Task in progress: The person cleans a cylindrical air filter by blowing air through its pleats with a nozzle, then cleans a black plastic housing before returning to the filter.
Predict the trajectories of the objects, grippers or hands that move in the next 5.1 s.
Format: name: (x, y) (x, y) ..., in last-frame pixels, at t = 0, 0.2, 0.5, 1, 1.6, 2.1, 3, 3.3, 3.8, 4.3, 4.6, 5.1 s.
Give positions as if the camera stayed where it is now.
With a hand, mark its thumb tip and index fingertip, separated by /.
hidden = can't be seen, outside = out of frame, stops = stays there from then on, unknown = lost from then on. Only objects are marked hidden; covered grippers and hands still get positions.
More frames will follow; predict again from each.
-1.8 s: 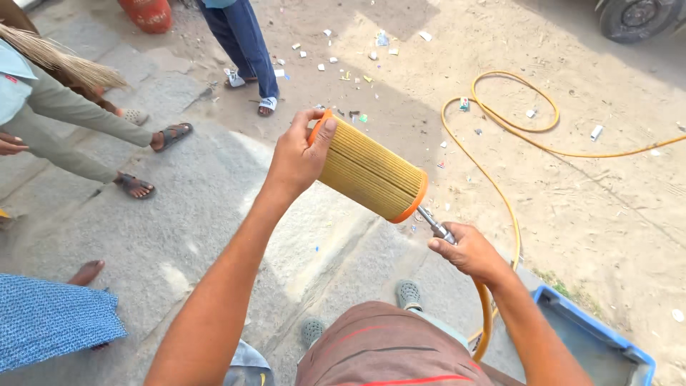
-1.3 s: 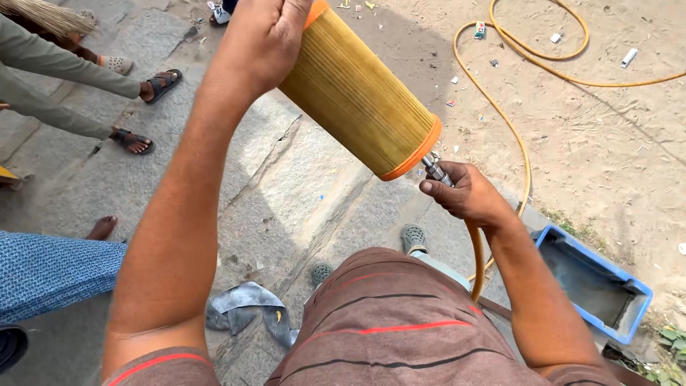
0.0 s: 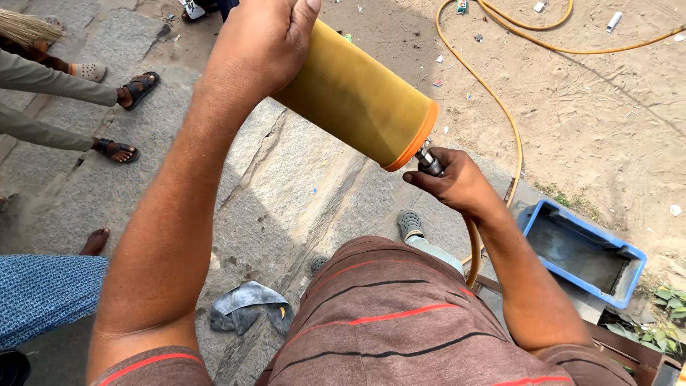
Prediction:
yellow pleated air filter with orange ends: (348, 94) (340, 99) (323, 85) (321, 99) (295, 99) (291, 90) (323, 103) (324, 102) (315, 58) (232, 37) (207, 30) (210, 22)
metal air nozzle on yellow hose: (428, 160) (443, 178) (429, 165) (439, 177) (416, 163) (422, 166) (419, 193) (412, 207) (385, 139) (334, 133) (304, 124) (312, 118)
left hand: outside/(301, 7) (302, 1)/(292, 31) outside/(274, 20) (269, 23)/(263, 37) (204, 45)/(215, 68) (197, 28)/(210, 64) (266, 16)/(271, 29) (269, 7)/(270, 26) outside/(269, 2) outside outside outside
right hand: (410, 181)/(426, 182) (427, 195)/(449, 195) (416, 189)/(437, 188) (419, 194)/(440, 192) (403, 185)/(424, 185) (410, 189)/(430, 190) (402, 210)/(417, 216) (394, 221)/(406, 228) (372, 154)/(379, 155) (324, 146)/(335, 153) (291, 138)/(298, 142) (298, 130)/(304, 134)

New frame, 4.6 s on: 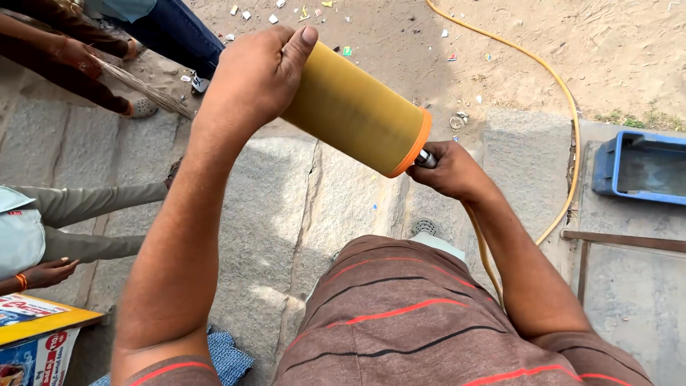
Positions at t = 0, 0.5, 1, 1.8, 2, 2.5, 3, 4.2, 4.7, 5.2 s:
yellow pleated air filter with orange ends: (348, 109) (349, 100) (328, 89) (352, 100) (306, 75) (341, 106) (334, 80) (311, 102) (318, 112) (340, 147)
metal air nozzle on yellow hose: (423, 158) (434, 149) (462, 158) (412, 163) (401, 164) (408, 154) (447, 152) (410, 162) (433, 174) (447, 187)
left hand: (308, 28)/(292, 57) (296, 28)/(289, 55) (220, 46)/(253, 26) (319, 119)/(310, 70) (326, 96)/(273, 57) (345, 125)/(380, 100) (253, 33)/(251, 18) (239, 30)/(247, 41) (249, 46)/(257, 51) (286, 96)/(292, 109)
right hand: (414, 177)/(424, 178) (422, 166)/(430, 168) (448, 180)/(468, 180) (386, 174)/(391, 169) (400, 176)/(406, 173) (419, 156)/(416, 169) (454, 151)/(445, 165) (414, 159)/(409, 176) (427, 183)/(432, 192) (431, 205)/(450, 205)

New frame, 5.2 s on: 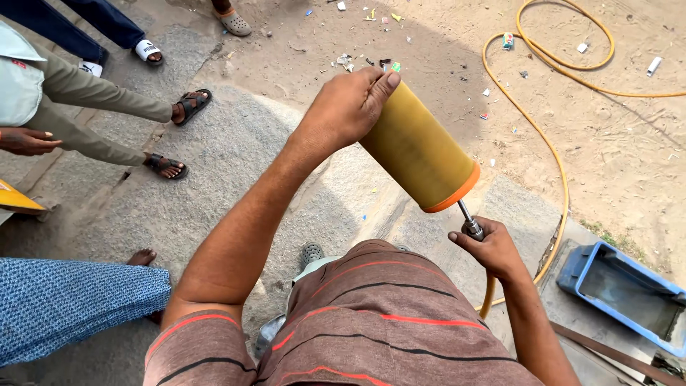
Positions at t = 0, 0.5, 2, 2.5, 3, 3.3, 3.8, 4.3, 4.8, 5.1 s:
yellow pleated air filter with orange ends: (416, 145) (399, 140) (353, 145) (377, 136) (392, 145) (378, 125) (392, 141) (442, 142) (466, 135) (406, 141)
metal air nozzle on yellow hose: (472, 224) (463, 207) (416, 192) (432, 187) (440, 200) (450, 200) (467, 220) (497, 236) (481, 200) (438, 202)
left hand: (396, 76)/(384, 91) (369, 67)/(360, 72) (318, 75)/(315, 72) (346, 71)/(338, 58) (364, 85)/(350, 71) (326, 74)/(324, 54) (324, 67)/(346, 65) (401, 67)/(407, 64) (453, 93)/(435, 77) (381, 109)/(351, 100)
right hand: (450, 235)/(467, 241) (438, 219)/(456, 222) (399, 210)/(416, 211) (412, 204)/(428, 204) (419, 213)/(433, 214) (430, 219)/(449, 220) (450, 243)/(470, 242) (480, 255)/(500, 255) (471, 205)/(472, 201) (430, 203)/(427, 204)

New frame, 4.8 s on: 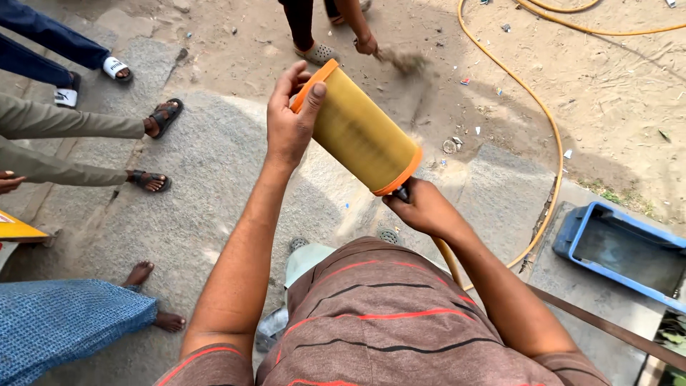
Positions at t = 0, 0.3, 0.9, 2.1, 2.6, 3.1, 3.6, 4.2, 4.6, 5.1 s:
yellow pleated air filter with orange ends: (359, 130) (308, 142) (283, 227) (308, 280) (310, 285) (317, 287) (317, 288) (315, 290) (316, 299) (308, 300)
metal air nozzle on yellow hose: (400, 193) (355, 200) (339, 223) (384, 254) (378, 264) (385, 254) (389, 274) (391, 279) (392, 240) (375, 259)
left hand: (327, 90)/(317, 72) (262, 116)/(251, 105) (256, 202)/(273, 199) (284, 262)/(289, 245) (295, 258)/(296, 243) (308, 268)/(298, 252) (313, 274)/(317, 261) (315, 271)/(316, 268) (314, 279)/(312, 276) (303, 278)/(302, 276)
right hand: (387, 201)/(393, 194) (345, 204)/(347, 203) (341, 227)/(353, 229) (383, 264)/(395, 264) (382, 272)/(388, 267) (387, 267)/(395, 266) (394, 261)/(399, 261) (401, 265)/(404, 265) (396, 264)/(400, 262) (371, 267)/(384, 265)

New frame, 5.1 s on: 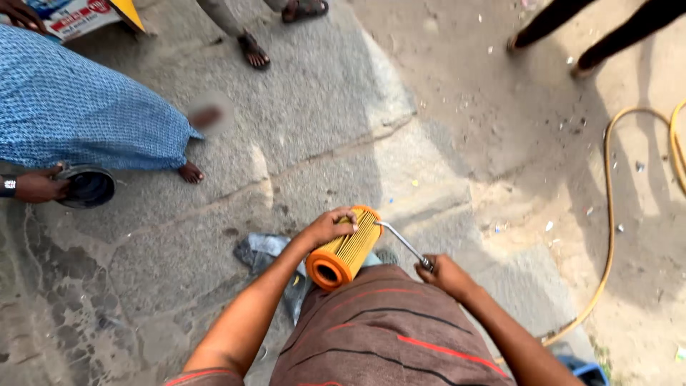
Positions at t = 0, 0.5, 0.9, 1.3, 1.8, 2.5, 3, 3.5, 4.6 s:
yellow pleated air filter with orange ends: (345, 248) (334, 219) (327, 208) (337, 219) (352, 250) (351, 259) (341, 251) (330, 249) (335, 256)
metal air nozzle on yellow hose: (422, 261) (387, 225) (375, 211) (381, 216) (393, 236) (392, 239) (380, 224) (367, 223) (373, 235)
left hand: (356, 228)/(354, 226) (343, 192)/(354, 188) (318, 174)/(332, 173) (325, 190)/(334, 187) (338, 222)/(345, 218) (334, 228)/(340, 222) (322, 221)/(329, 214) (307, 220)/(314, 212) (313, 230)/(323, 223)
right hand: (416, 264)/(426, 271) (382, 238)/(388, 239) (375, 227)/(375, 230) (385, 229)/(388, 233) (391, 230)/(404, 246) (387, 229)/(391, 245) (380, 215)/(381, 229) (367, 218)/(368, 232) (369, 227)/(378, 240)

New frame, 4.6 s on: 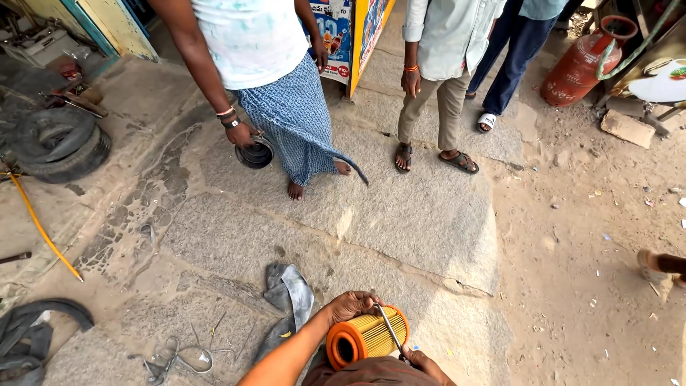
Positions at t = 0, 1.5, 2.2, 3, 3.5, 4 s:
yellow pleated air filter with orange ends: (368, 337) (394, 350) (399, 346) (395, 343) (395, 348) (396, 352)
metal air nozzle on yellow hose: (402, 353) (421, 375) outside outside stops
left hand: (370, 300)/(381, 302) (405, 313)/(413, 318) (414, 333)/(413, 319) (407, 329)/(413, 332) stops
right hand: (405, 343)/(403, 361) (423, 367)/outside outside outside outside outside

